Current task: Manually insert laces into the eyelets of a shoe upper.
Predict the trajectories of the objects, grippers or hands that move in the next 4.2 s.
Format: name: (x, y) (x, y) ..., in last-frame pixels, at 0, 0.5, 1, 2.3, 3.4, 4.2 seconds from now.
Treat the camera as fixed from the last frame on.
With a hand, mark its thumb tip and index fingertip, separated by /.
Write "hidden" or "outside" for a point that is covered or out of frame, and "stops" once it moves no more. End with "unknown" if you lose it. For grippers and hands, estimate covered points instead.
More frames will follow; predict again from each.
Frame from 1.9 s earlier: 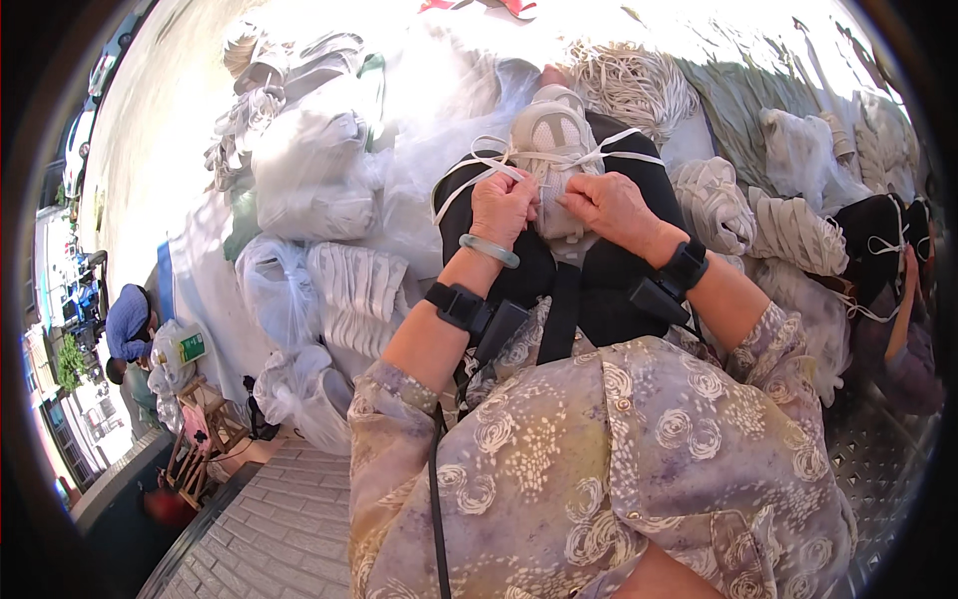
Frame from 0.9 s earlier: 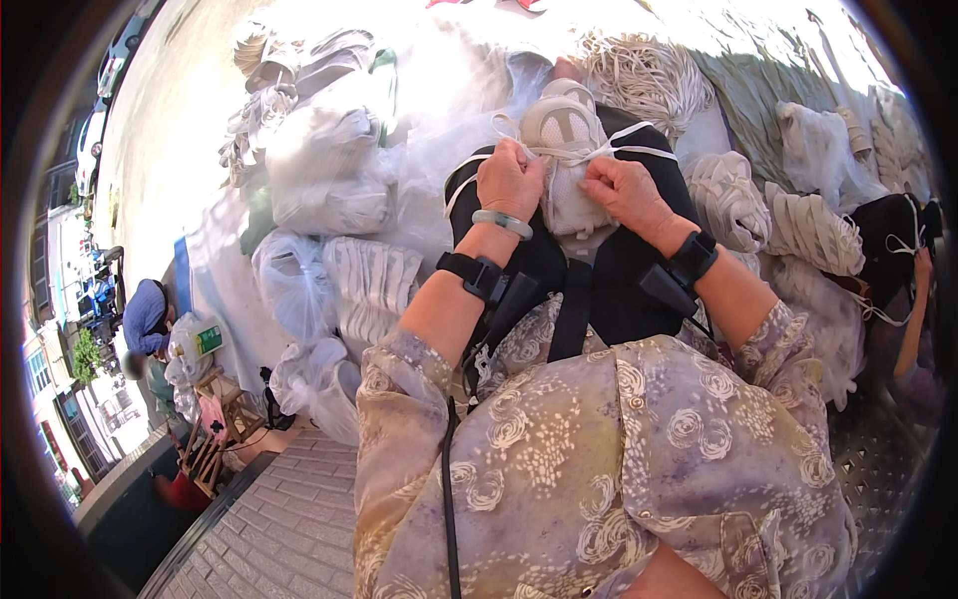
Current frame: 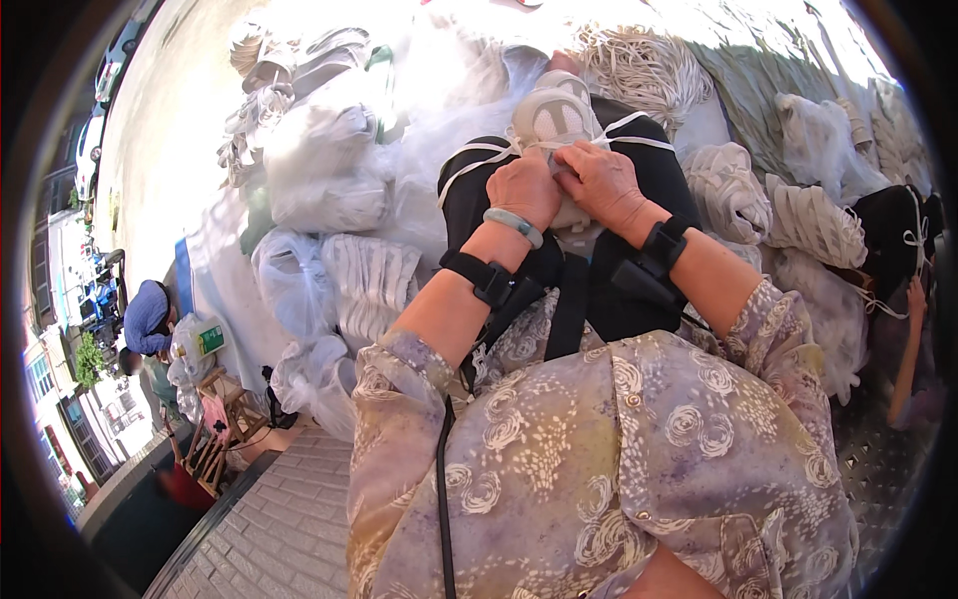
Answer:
white shoe upper: (555, 139) (557, 139) (561, 142) (570, 156) (561, 156) (559, 153)
white flat shoelace: (557, 144) (557, 143) (562, 145) (580, 152) (565, 150) (563, 151)
left hand: (545, 176)/(534, 169) (545, 178)/(536, 171) (544, 178)/(534, 175) (544, 154)/(539, 146) (519, 159)/(518, 130) (519, 166)/(525, 132)
right hand: (562, 171)/(563, 162) (560, 172)/(563, 164) (562, 176)/(567, 165) (713, 252)/(718, 246) (610, 191)/(620, 189) (611, 192)/(600, 228)

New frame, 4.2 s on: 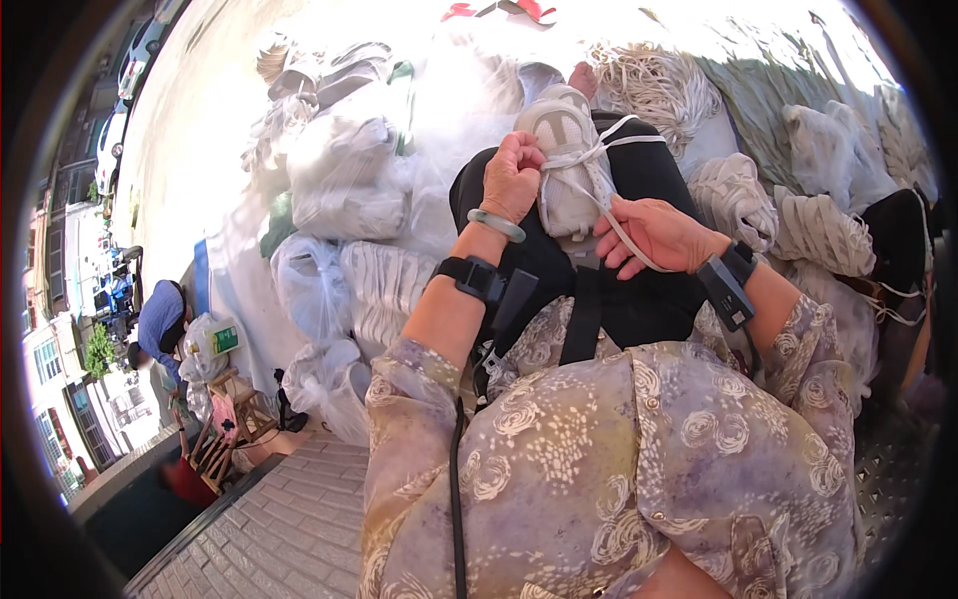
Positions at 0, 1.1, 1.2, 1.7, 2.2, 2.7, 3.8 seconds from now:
white shoe upper: (567, 162) (568, 143) (567, 143) (564, 144) (572, 141) (572, 161) (576, 166)
white flat shoelace: (570, 159) (591, 152) (589, 154) (588, 156) (595, 153) (566, 170) (586, 169)
left hand: (530, 174)/(536, 142) (579, 166)/(576, 163) (579, 166)/(575, 165) (583, 172)/(573, 169) (580, 173)/(573, 173) (333, 336)/(328, 337) (555, 191)/(543, 182)
right hand: (615, 197)/(605, 232) (591, 187)/(600, 159) (594, 188)/(602, 161) (600, 182)/(602, 168) (603, 185)/(597, 153) (611, 191)/(601, 154) (634, 189)/(624, 181)

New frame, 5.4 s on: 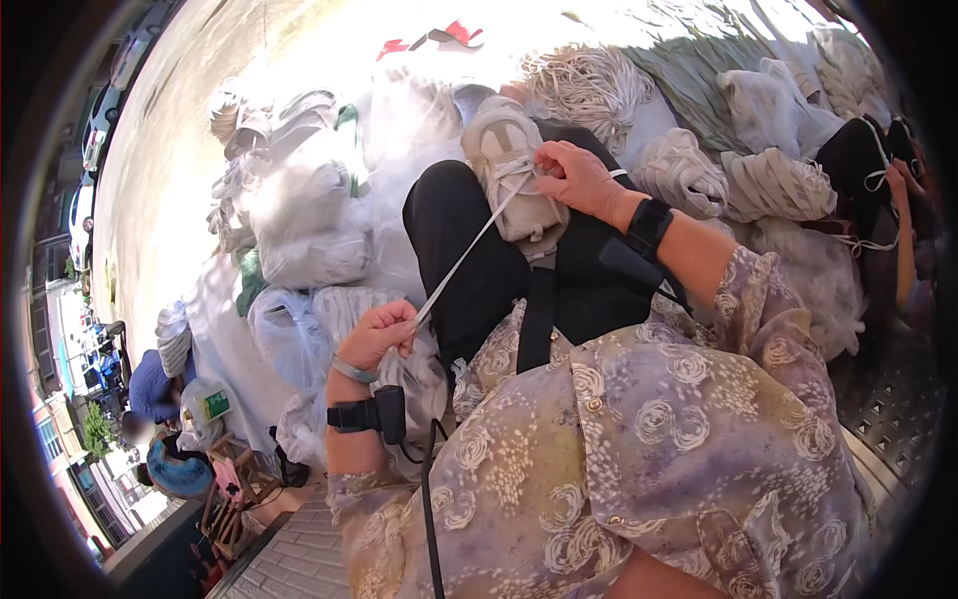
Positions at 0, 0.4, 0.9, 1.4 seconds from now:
white shoe upper: (513, 169) (507, 167) (500, 171) (488, 173)
white flat shoelace: (519, 175) (507, 166) (499, 168) (486, 171)
left hand: (416, 322)/(412, 329) (378, 256)/(380, 265) (360, 264)/(365, 253) (325, 232)/(333, 215)
right hand: (542, 178)/(538, 163) (534, 162)/(537, 154) (534, 182)/(534, 166) (516, 189)/(513, 163)

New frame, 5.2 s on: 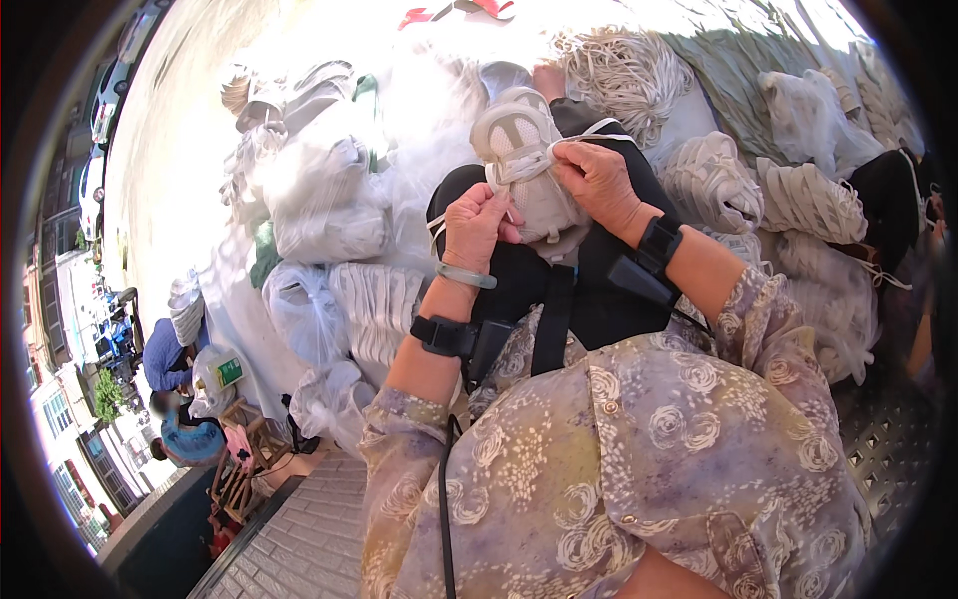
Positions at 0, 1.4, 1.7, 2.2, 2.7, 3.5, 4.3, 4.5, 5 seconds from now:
white shoe upper: (527, 165) (537, 154) (539, 150) (540, 146) (541, 147) (548, 161) (536, 163) stops
white flat shoelace: (527, 166) (526, 159) (526, 161) (518, 162) (518, 163) (552, 160) (542, 167) (545, 166) (536, 170)
left hand: (510, 194)/(517, 193) (505, 164)/(493, 170) (528, 192)/(496, 168) (519, 199)/(513, 176) (514, 195)/(517, 170) (518, 199)/(507, 178) (507, 172)/(519, 175) (527, 175)/(530, 184) (503, 190)/(498, 191)
right hand: (559, 163)/(557, 154) (551, 181)/(532, 172) (553, 180)/(537, 169) (530, 187)/(531, 179) (527, 180)/(530, 176) (779, 298)/(785, 299) (594, 216)/(587, 196) (590, 213)/(587, 201) (633, 213)/(638, 211)

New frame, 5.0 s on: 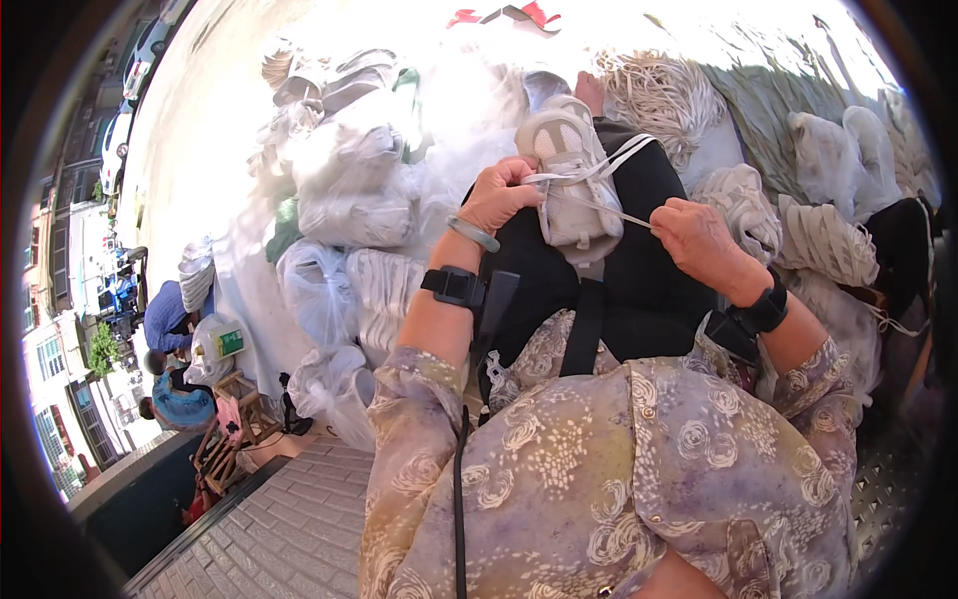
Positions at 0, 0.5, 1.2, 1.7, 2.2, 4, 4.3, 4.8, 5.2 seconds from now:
white shoe upper: (572, 175) (578, 172) (568, 152) (568, 166) stops
left hand: (541, 191)/(536, 191) (565, 194)/(562, 183) (587, 188)/(580, 178) (542, 200)/(539, 195) (364, 303)/(357, 292) (361, 263)/(364, 259) (281, 311)/(281, 311) (466, 272)/(463, 283) (560, 218)/(556, 222)
right hand: (663, 229)/(667, 228) (664, 238)/(667, 212) (605, 197)/(605, 184) (609, 202)/(601, 176) (607, 210)/(608, 177) (759, 208)/(758, 198) (868, 220)/(868, 208) (696, 229)/(697, 247) (643, 157)/(640, 170)

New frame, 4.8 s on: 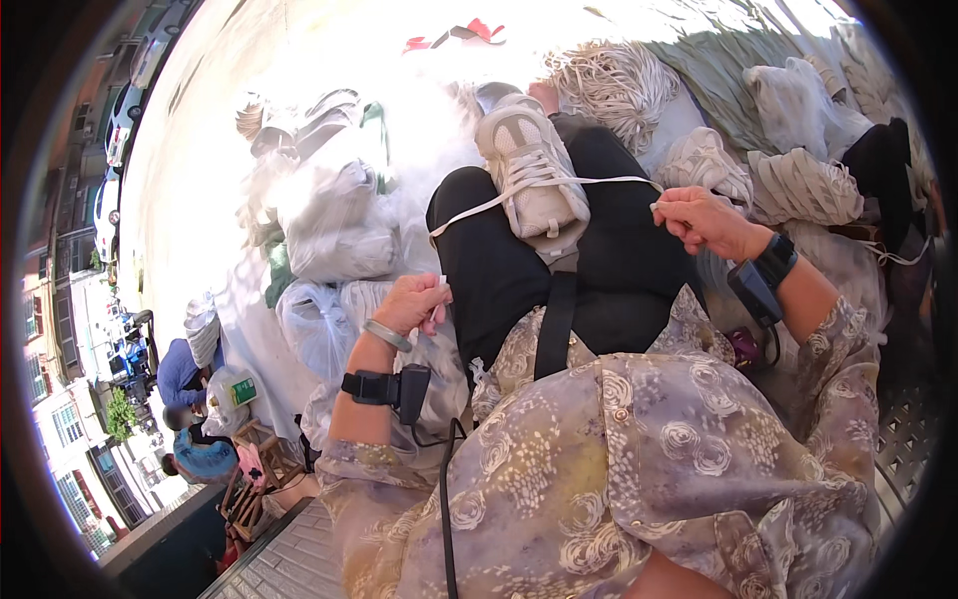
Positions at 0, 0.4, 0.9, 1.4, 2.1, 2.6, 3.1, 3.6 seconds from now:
left hand: (445, 288)/(444, 300) (525, 219)/(522, 223) (555, 214)/(561, 198) (551, 209)/(553, 181) (542, 200)/(547, 203) (475, 183)/(481, 189) (502, 180)/(498, 188) (505, 174)/(505, 179)
right hand: (663, 201)/(668, 220) (595, 142)/(595, 156) (623, 181)/(622, 199) (581, 163)/(582, 171) (568, 174)/(579, 172) (576, 194)/(588, 179) (585, 177)/(591, 169) (584, 179)/(591, 173)

